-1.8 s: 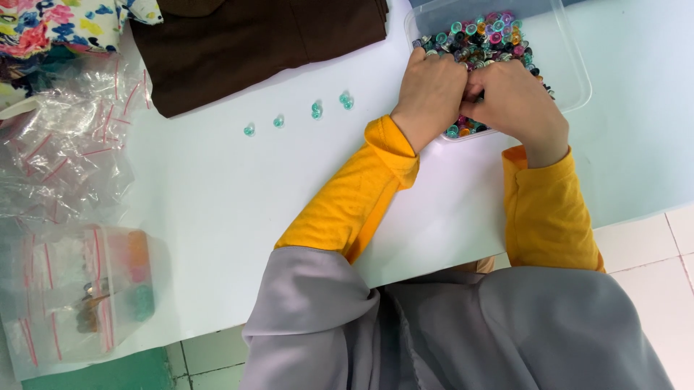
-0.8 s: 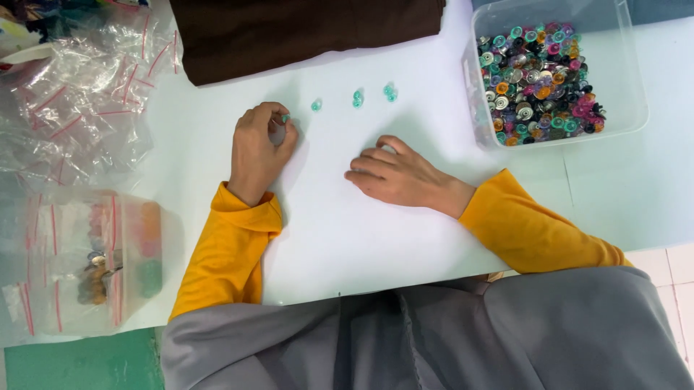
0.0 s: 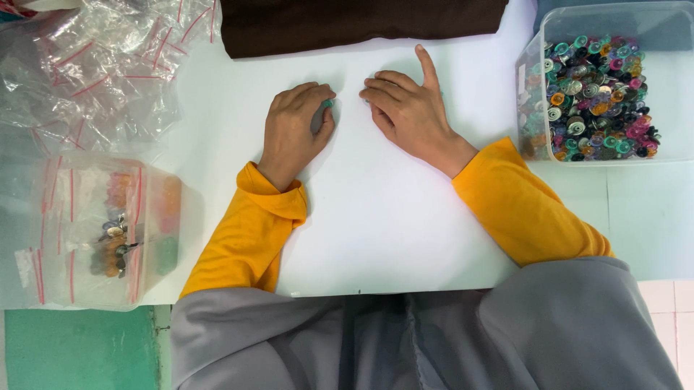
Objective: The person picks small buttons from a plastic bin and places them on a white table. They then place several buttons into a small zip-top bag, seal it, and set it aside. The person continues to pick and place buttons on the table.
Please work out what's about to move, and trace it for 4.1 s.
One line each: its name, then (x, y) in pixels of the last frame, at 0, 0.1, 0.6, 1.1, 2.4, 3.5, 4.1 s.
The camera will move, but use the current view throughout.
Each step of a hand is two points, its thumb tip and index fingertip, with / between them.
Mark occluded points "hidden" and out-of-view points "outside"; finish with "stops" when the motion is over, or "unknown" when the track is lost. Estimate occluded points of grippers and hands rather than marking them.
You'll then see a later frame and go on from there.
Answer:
left hand: (324, 111)/(333, 96) (325, 111)/(334, 97) (333, 116)/(338, 93) (335, 116)/(334, 89) (568, 107)/(589, 110) (539, 83)/(553, 74) (540, 77)/(548, 82)
right hand: (374, 95)/(363, 95) (377, 93)/(367, 93) (377, 101)/(364, 100) (378, 100)/(368, 99) (654, 115)/(616, 105) (638, 70)/(639, 44) (575, 106)/(580, 94)

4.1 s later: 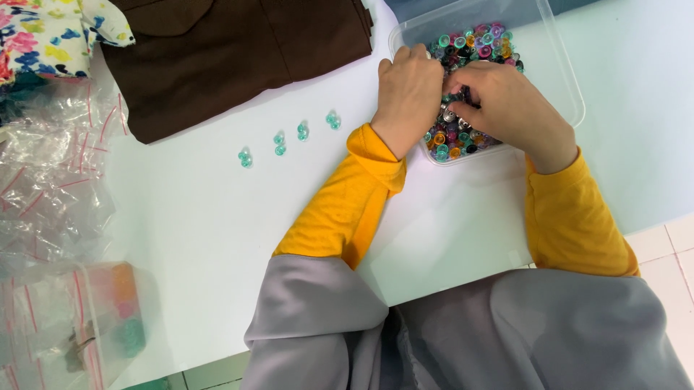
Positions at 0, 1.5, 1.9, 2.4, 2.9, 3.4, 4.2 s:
pair of teal buttons: hidden hidden (213, 178) (225, 168) stops
left hand: (423, 86)/(432, 88) (215, 187)/(214, 178) (202, 190)/(190, 169) (207, 187)/(192, 170) (132, 210)/(99, 195) (120, 210)/(118, 200) (106, 204)/(98, 201)
right hand: (453, 107)/(452, 96) (314, 227)/(304, 222) (206, 196)/(202, 197) (213, 171)/(203, 169) (142, 219)/(128, 221) (90, 212)/(84, 210) (87, 200)/(57, 172)

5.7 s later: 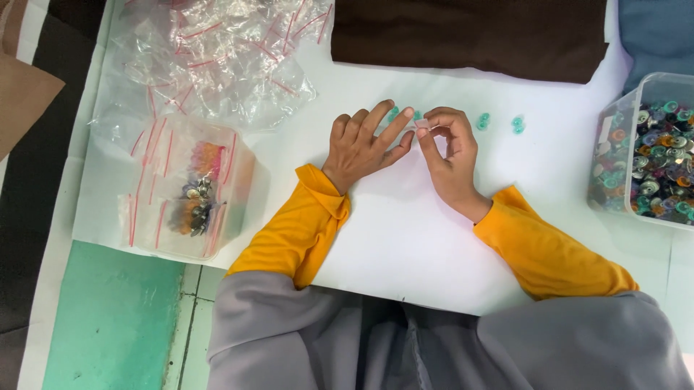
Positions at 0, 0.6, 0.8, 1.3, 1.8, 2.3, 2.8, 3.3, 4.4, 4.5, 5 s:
small clear zip-top bag: (401, 128) (396, 119) (394, 120) (392, 118) (387, 100) (365, 84) (356, 82) (380, 105) (367, 107) (365, 107) (388, 152)
pair of teal buttons: (393, 114) (393, 114) (393, 114) (393, 114) (393, 114) (393, 114) (404, 117) (418, 122) (374, 139) (371, 140) (373, 180)
pair of teal buttons: (416, 116) (416, 116) (416, 116) (416, 116) (416, 116) (416, 116) (416, 116) hidden hidden hidden (433, 116)
left hand: (408, 133)/(415, 110) (416, 134)/(413, 96) (414, 135)/(411, 100) (413, 134)/(409, 99) (409, 125)/(410, 98) (390, 98)/(370, 66) (379, 98)/(364, 63) (402, 120)/(395, 83) (341, 92)/(375, 74) (338, 87)/(375, 73) (383, 127)/(414, 144)
right hand: (422, 127)/(427, 125) (423, 125)/(424, 126) (419, 127)/(421, 127) (417, 130)/(419, 128) (409, 146)/(406, 123) (405, 140)/(403, 103) (400, 147)/(388, 144) (431, 132)/(422, 131) (413, 136)/(404, 126) (415, 136)/(405, 132) (438, 128)/(432, 123)

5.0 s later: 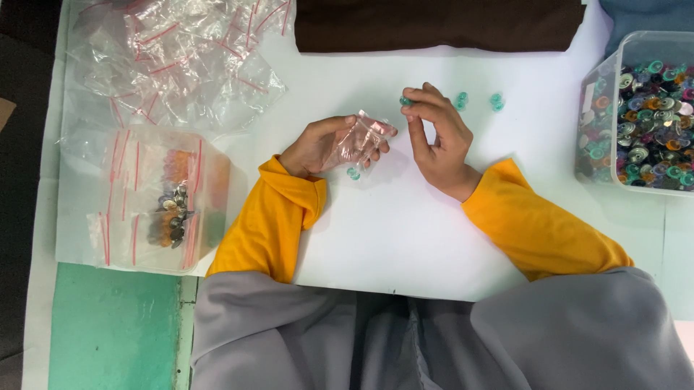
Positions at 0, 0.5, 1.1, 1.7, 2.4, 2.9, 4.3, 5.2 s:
small clear zip-top bag: (361, 144) (368, 145) (363, 55) (410, 78) (431, 137) (431, 109) (433, 144) (414, 77)
pair of teal buttons: (407, 101) (366, 166) hidden hidden hidden hidden hidden hidden
pair of teal buttons: (461, 101) (461, 101) (461, 101) (461, 101) (461, 101) (461, 101) (418, 162) hidden
left hand: (354, 117)/(390, 132) (353, 125)/(389, 128) (336, 34)/(376, 18) (391, 52)/(434, 49) (429, 121)/(460, 126) (417, 81)/(460, 84) (433, 115)/(460, 126) (392, 56)/(435, 45)
right hand: (410, 113)/(403, 109) (399, 129)/(383, 104) (434, 120)/(420, 119) (458, 124)/(441, 118) (465, 123)/(460, 119) (493, 110)/(475, 99) (468, 124)/(461, 114) (491, 100)/(479, 94)

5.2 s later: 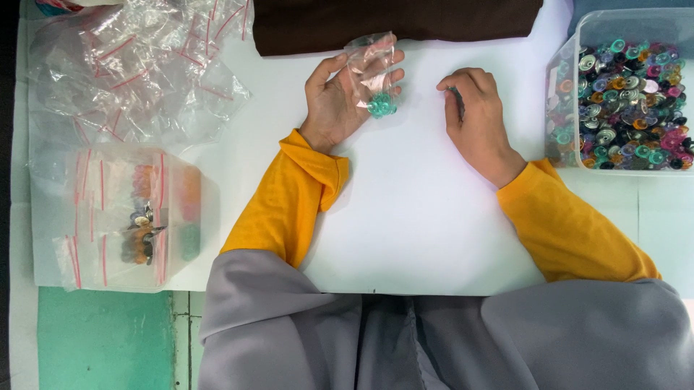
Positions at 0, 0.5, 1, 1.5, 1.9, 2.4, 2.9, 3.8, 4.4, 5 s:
small clear zip-top bag: (372, 75) (405, 140) (395, 101) (402, 97) (429, 63) (431, 70) (438, 83) (439, 94) (446, 90) (431, 75)
pair of teal buttons: (451, 90) (431, 123) (400, 123) hidden hidden hidden hidden hidden hidden hidden
left hand: (345, 55)/(391, 41) (401, 127)/(432, 128) (362, 73)/(413, 66) (365, 73)/(412, 52) (407, 101)/(412, 83) (419, 117)/(421, 90) (422, 118)/(420, 97) (426, 123)/(417, 103) (430, 123)/(424, 97) (417, 112)/(418, 91)
right hand: (453, 93)/(441, 87) (429, 128)/(435, 127) (453, 106)/(457, 81) (411, 125)/(413, 121) (429, 102)/(425, 100) (433, 103)/(435, 97) (432, 105)/(433, 101) (434, 112)/(431, 105) (439, 106)/(430, 114) (431, 103)/(437, 88)

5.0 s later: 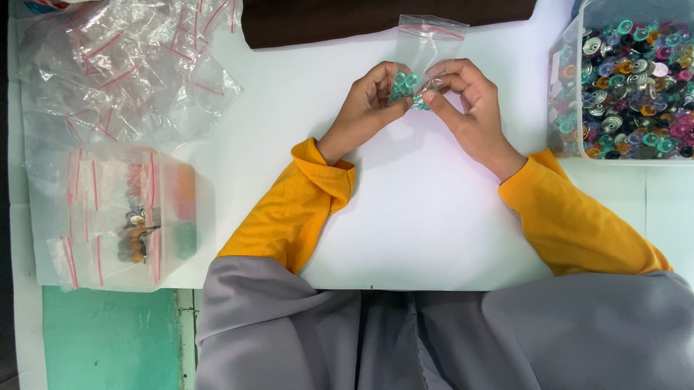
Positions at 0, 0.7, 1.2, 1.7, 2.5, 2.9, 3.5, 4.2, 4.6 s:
small clear zip-top bag: (424, 62) (421, 63) (425, 60) (436, 74) (445, 67) (439, 78) (432, 74) (436, 83) (439, 84)
left hand: (411, 101)/(411, 79) (410, 100)/(409, 81) (399, 88)/(404, 76) (408, 95)/(411, 85) (415, 109)/(411, 94) (416, 100)/(415, 95) (421, 111)/(415, 96) (424, 113)/(410, 110) (426, 111)/(409, 110)
right hand: (424, 92)/(431, 76) (427, 97)/(425, 78) (430, 95)/(427, 76) (424, 93)/(426, 88) (436, 80)/(434, 79) (429, 88)/(427, 90) (425, 94)/(426, 83) (426, 98)/(429, 89) (430, 92)/(435, 90)

